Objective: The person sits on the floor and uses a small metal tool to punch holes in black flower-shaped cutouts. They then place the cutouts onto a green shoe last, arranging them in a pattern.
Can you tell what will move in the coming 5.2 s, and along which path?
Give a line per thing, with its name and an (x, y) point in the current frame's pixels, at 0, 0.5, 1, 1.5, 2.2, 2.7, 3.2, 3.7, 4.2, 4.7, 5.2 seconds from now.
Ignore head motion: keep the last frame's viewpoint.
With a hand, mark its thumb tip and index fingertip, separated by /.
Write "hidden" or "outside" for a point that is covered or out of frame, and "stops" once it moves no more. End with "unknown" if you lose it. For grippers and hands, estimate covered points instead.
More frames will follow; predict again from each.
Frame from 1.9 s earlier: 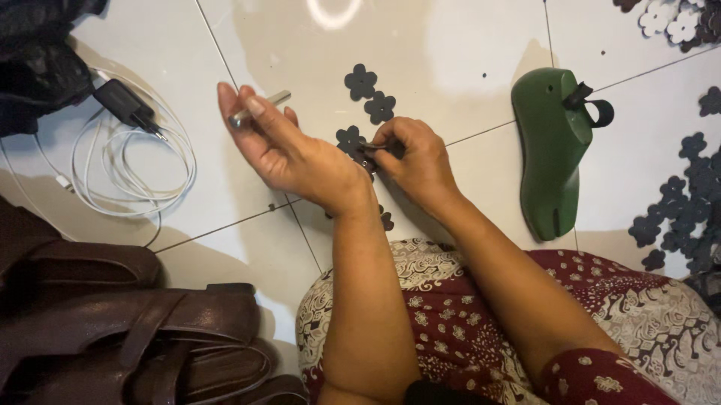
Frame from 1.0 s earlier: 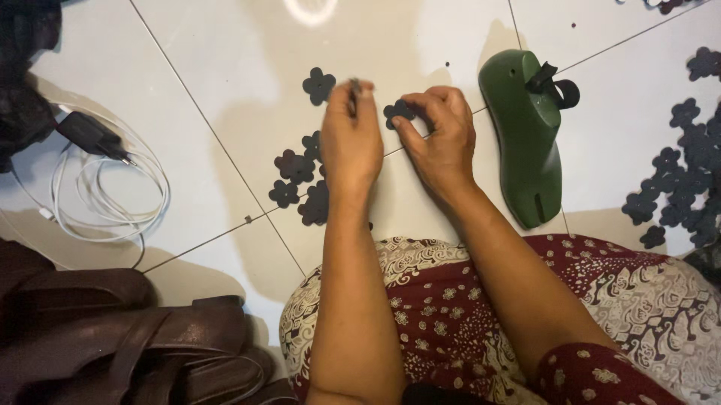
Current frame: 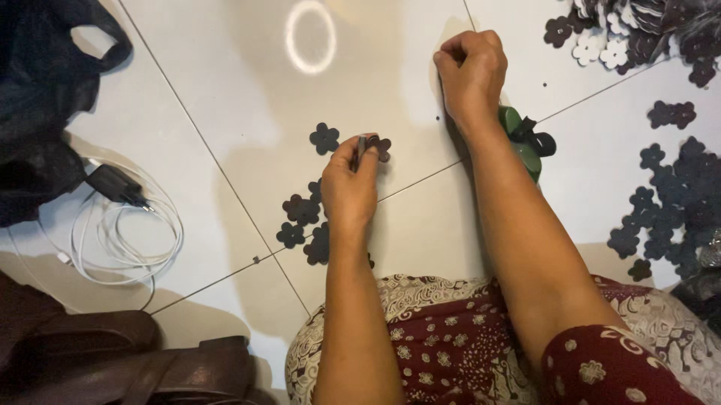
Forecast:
metal punch rod: (359, 152) (366, 150) (366, 149) (379, 150) (375, 151) (386, 153) (336, 147) (397, 145) (433, 141) (432, 137) (422, 149)
black and brown flower cutout: (377, 149) (384, 145) (388, 146) (397, 149) (402, 155) (404, 157) (392, 162) stops
left hand: (372, 149)/(372, 140) (381, 146)/(380, 138) (386, 147)/(385, 137) (395, 152)/(400, 143) (401, 153)/(398, 140) (403, 164)/(404, 142) (338, 137)/(320, 115) (410, 151)/(401, 133) (385, 164)/(384, 152) (384, 168)/(385, 156) (382, 170)/(385, 156)
right hand: (441, 56)/(447, 50) (394, 163)/(393, 150) (399, 159)/(399, 149) (407, 154)/(411, 148) (417, 154)/(413, 143) (413, 162)/(417, 144) (398, 183)/(393, 162) (408, 164)/(411, 151) (412, 157)/(413, 146) (413, 153)/(413, 145) (404, 164)/(407, 153)

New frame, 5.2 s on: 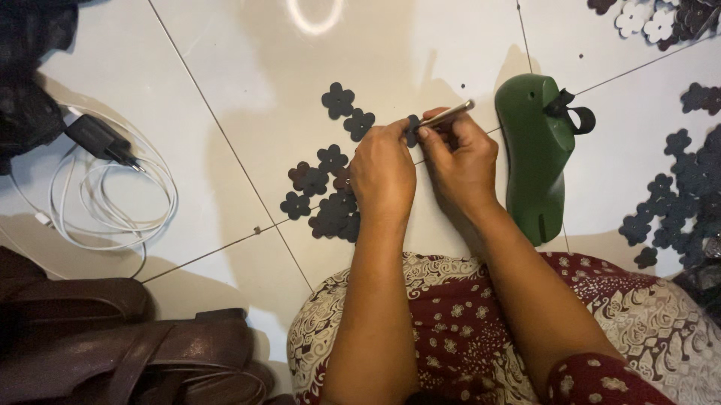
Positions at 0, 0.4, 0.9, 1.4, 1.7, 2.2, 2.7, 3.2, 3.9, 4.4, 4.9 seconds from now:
metal punch rod: (446, 115) (427, 134) (439, 138) (437, 135) (437, 133) (416, 140) (382, 110) (275, 124) (206, 149) (219, 141) (268, 112)
green shoe last: (534, 156) (534, 156) (534, 156) (528, 150) (574, 221) (490, 165) (502, 149) (505, 158) stops
black and brown flower cutout: (412, 129) (408, 129) hidden hidden hidden hidden (408, 130) (408, 128) (567, 175) hidden hidden
black flower cutout: (332, 159) (332, 159) (332, 159) (332, 159) (332, 159) (332, 159) (332, 159) (332, 159) (332, 159) (329, 158) (394, 130)
left hand: (401, 135)/(404, 121) (411, 140)/(407, 114) (438, 141)/(450, 120) (442, 141)/(450, 122) (441, 141)/(446, 121) (440, 135)/(445, 118) (403, 102)/(396, 76) (284, 108)/(266, 89) (201, 150)/(183, 132) (214, 142)/(192, 124) (258, 109)/(238, 87)
right hand: (425, 131)/(429, 118) (421, 135)/(424, 124) (434, 149)/(434, 134) (498, 193)/(563, 151) (495, 252)/(543, 194) (484, 222)/(543, 158) (486, 187)/(540, 142) (405, 137)/(416, 105) (573, 176)/(582, 164) (330, 207)/(316, 178) (411, 157)/(415, 134)

